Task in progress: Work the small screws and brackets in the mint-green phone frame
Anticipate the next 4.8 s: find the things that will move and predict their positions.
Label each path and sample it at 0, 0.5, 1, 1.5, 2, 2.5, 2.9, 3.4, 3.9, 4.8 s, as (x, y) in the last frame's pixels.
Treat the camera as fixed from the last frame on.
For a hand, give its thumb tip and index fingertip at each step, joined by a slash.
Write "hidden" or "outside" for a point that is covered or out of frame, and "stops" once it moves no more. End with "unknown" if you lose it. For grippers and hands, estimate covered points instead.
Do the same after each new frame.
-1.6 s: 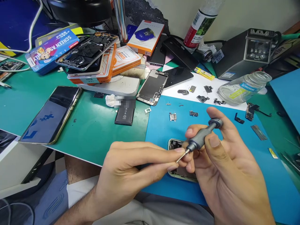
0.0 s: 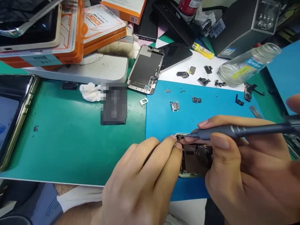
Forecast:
gray precision screwdriver: (244, 131) (237, 131) (230, 130) (225, 137) (228, 136) hidden (248, 129) (243, 127) (242, 128) (246, 125)
left hand: (168, 160)/(178, 145) (172, 157)/(179, 146) (174, 156)/(179, 146) (150, 163)/(173, 169) (174, 151)/(194, 151) (179, 154)/(195, 148) (181, 156)/(195, 147) (178, 158)/(197, 150) (179, 162)/(200, 154) (177, 153)/(184, 142)
right hand: (193, 132)/(255, 95) (198, 127)/(242, 90) (212, 133)/(253, 86) (202, 143)/(244, 77) unknown

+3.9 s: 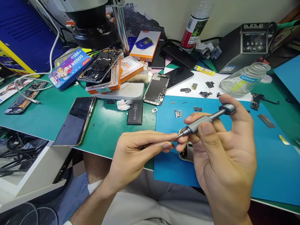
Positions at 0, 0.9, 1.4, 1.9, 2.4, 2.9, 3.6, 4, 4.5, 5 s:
gray precision screwdriver: (204, 121) (208, 120) (205, 119) (195, 123) (197, 125) (233, 129) (221, 132) (223, 132) (226, 132) (223, 133)
left hand: (172, 142)/(179, 133) (178, 146)/(184, 139) (177, 145)/(184, 139) (177, 146)/(182, 140) (179, 146)/(182, 141) (176, 147)/(182, 142) (182, 145)/(192, 138) (183, 144)/(193, 138) (181, 146)/(197, 136) (178, 148)/(199, 139)
right hand: (199, 122)/(219, 95) (193, 124)/(212, 97) (189, 126)/(210, 98) (194, 127)/(198, 102) (192, 126)/(202, 102) (238, 128)/(255, 109) (218, 134)/(243, 112) (215, 134)/(248, 113) (218, 135)/(249, 112) (219, 133)/(244, 111)

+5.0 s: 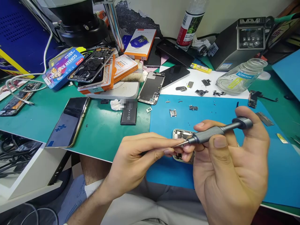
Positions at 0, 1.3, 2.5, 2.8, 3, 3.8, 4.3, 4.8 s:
gray precision screwdriver: (215, 132) (245, 128) (211, 134) (203, 133) (204, 133) (221, 127) (206, 124) (207, 124)
left hand: (170, 148)/(189, 139) (166, 140)/(174, 138) (170, 146)/(177, 145) (152, 136)/(157, 133) (151, 140)/(154, 136) (170, 141)/(178, 133) (171, 143)/(178, 133) (171, 145)/(178, 133)
right hand: (210, 132)/(236, 108) (202, 131)/(266, 101) (188, 134)/(200, 112) (190, 133)/(204, 111) (190, 133)/(206, 111) (208, 128)/(255, 101) (209, 120)/(222, 101) (207, 122)/(223, 101)

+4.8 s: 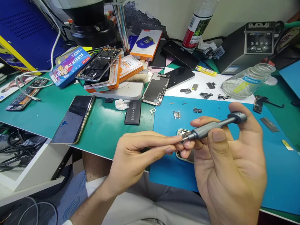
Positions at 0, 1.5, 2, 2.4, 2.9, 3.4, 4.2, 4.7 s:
gray precision screwdriver: (212, 128) hidden (217, 154) (213, 167) (143, 217) (143, 217) outside outside
left hand: (176, 147)/(184, 136) (158, 133)/(168, 141) (159, 133)/(169, 143) (158, 134)/(169, 142) (147, 123)/(151, 141) (149, 124)/(149, 147) (147, 131)/(152, 133) outside

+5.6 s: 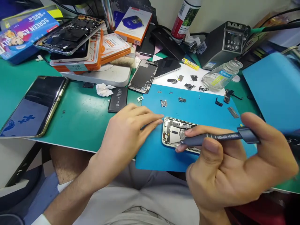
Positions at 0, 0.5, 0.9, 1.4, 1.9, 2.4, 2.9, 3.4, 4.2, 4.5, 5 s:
gray precision screwdriver: (218, 137) (195, 133) (186, 136) (187, 142) (254, 129) (227, 124) (223, 123) (223, 124) (226, 123) (214, 123) (200, 123)
left hand: (161, 122)/(163, 120) (162, 124)/(166, 124) (161, 122)/(166, 123) (143, 121)/(153, 130) (180, 132)/(191, 125) (182, 137)/(199, 129) (179, 141)/(196, 131) (179, 141)/(198, 132) (168, 147)/(167, 117) (169, 141)/(172, 114) (169, 141)/(176, 117)
right hand: (195, 131)/(249, 100) (181, 128)/(195, 105) (179, 138)/(198, 114) (189, 138)/(206, 124) (263, 124)/(298, 99) (236, 119)/(258, 102) (230, 118)/(250, 100) (228, 117)/(247, 99) (234, 117)/(246, 103) (207, 122)/(238, 99) (185, 128)/(215, 103)

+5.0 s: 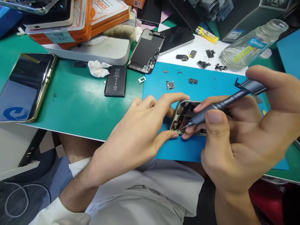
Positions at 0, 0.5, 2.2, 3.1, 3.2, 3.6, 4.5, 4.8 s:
gray precision screwdriver: (224, 104) (218, 104) (208, 96) (201, 112) (202, 110) hidden hidden hidden
mint-green phone frame: (192, 117) (191, 117) (199, 120) (194, 126) (195, 126) (197, 128) (204, 133) (201, 130)
slim gray screwdriver: hidden hidden hidden hidden hidden hidden outside (277, 92)
left hand: (176, 129)/(187, 100) (178, 130)/(189, 99) (174, 129)/(186, 98) (166, 132)/(170, 108) (166, 133)/(172, 107) unknown
right hand: (199, 113)/(263, 68) (203, 112)/(245, 66) (206, 91)/(222, 72) (225, 94)/(209, 77) (221, 94)/(212, 78) outside outside outside

